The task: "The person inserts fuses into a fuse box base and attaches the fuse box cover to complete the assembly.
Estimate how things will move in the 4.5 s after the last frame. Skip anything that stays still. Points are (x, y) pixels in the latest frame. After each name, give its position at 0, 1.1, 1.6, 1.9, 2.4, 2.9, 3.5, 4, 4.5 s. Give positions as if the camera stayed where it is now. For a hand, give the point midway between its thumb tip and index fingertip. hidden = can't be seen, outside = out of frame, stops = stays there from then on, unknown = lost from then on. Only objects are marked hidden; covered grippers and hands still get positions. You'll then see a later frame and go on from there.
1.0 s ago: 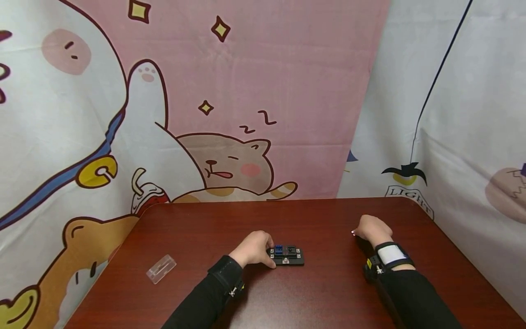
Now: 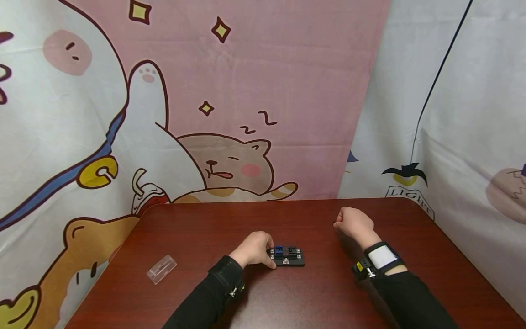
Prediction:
small red fuse: (335, 225) (309, 230) (299, 236) (296, 239) (292, 245) stops
right hand: (339, 227) (310, 231) (300, 237) (296, 242) (292, 246) stops

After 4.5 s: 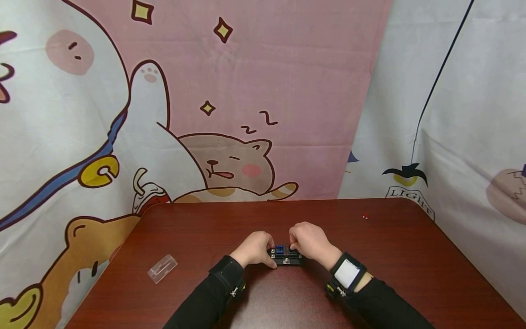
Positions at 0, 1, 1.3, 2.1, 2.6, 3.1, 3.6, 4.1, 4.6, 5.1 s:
right hand: (291, 249) (291, 250) (291, 250) (291, 250) (313, 233) (341, 221) (358, 216) (369, 219) stops

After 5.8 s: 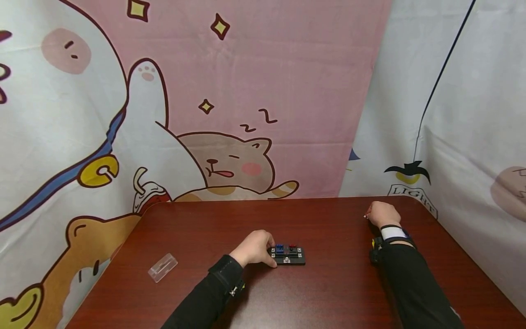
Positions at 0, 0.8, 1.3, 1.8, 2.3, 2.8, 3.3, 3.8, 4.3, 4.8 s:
small red fuse: (366, 216) (366, 217) (360, 214) (350, 216) (338, 220) (328, 224) (319, 229) (310, 233) (304, 237) (298, 243)
right hand: (372, 220) (372, 218) (363, 217) (352, 218) (340, 221) (330, 225) (319, 231) (311, 235) (304, 240) (298, 245)

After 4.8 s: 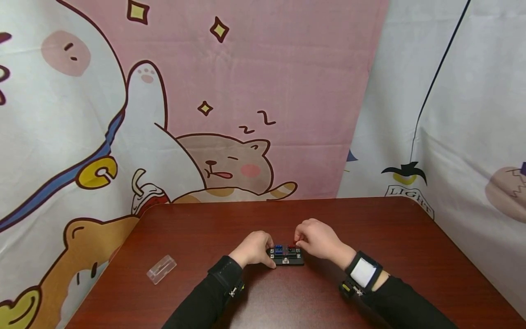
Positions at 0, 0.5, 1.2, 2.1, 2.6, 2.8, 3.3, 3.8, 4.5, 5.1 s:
small red fuse: (297, 243) (292, 249) stops
right hand: (296, 245) (293, 251) (292, 252) (292, 253) (292, 254) (292, 254) (292, 256) (292, 255) (297, 257) (299, 261)

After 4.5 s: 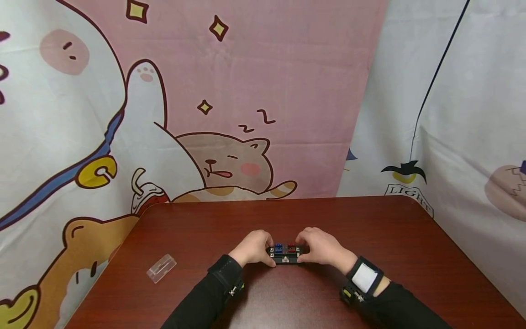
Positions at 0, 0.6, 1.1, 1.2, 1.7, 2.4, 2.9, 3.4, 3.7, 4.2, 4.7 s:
left hand: (273, 260) (273, 260) (273, 260) (273, 260) (273, 261) (261, 258) (230, 252) (198, 251) (181, 255) (167, 272) (165, 270)

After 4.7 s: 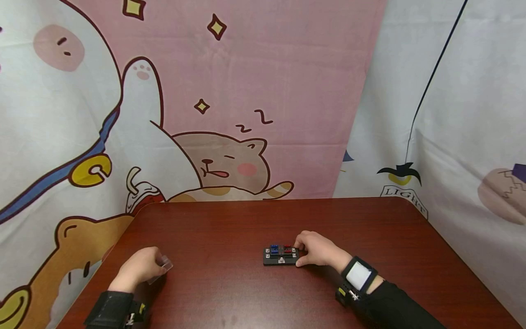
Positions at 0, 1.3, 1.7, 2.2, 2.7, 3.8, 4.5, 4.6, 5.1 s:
clear plastic fuse box cover: (159, 268) (218, 252) (238, 249) (256, 244) (275, 241) (283, 247) stops
left hand: (159, 270) (220, 254) (242, 251) (262, 246) (279, 244) (287, 251) stops

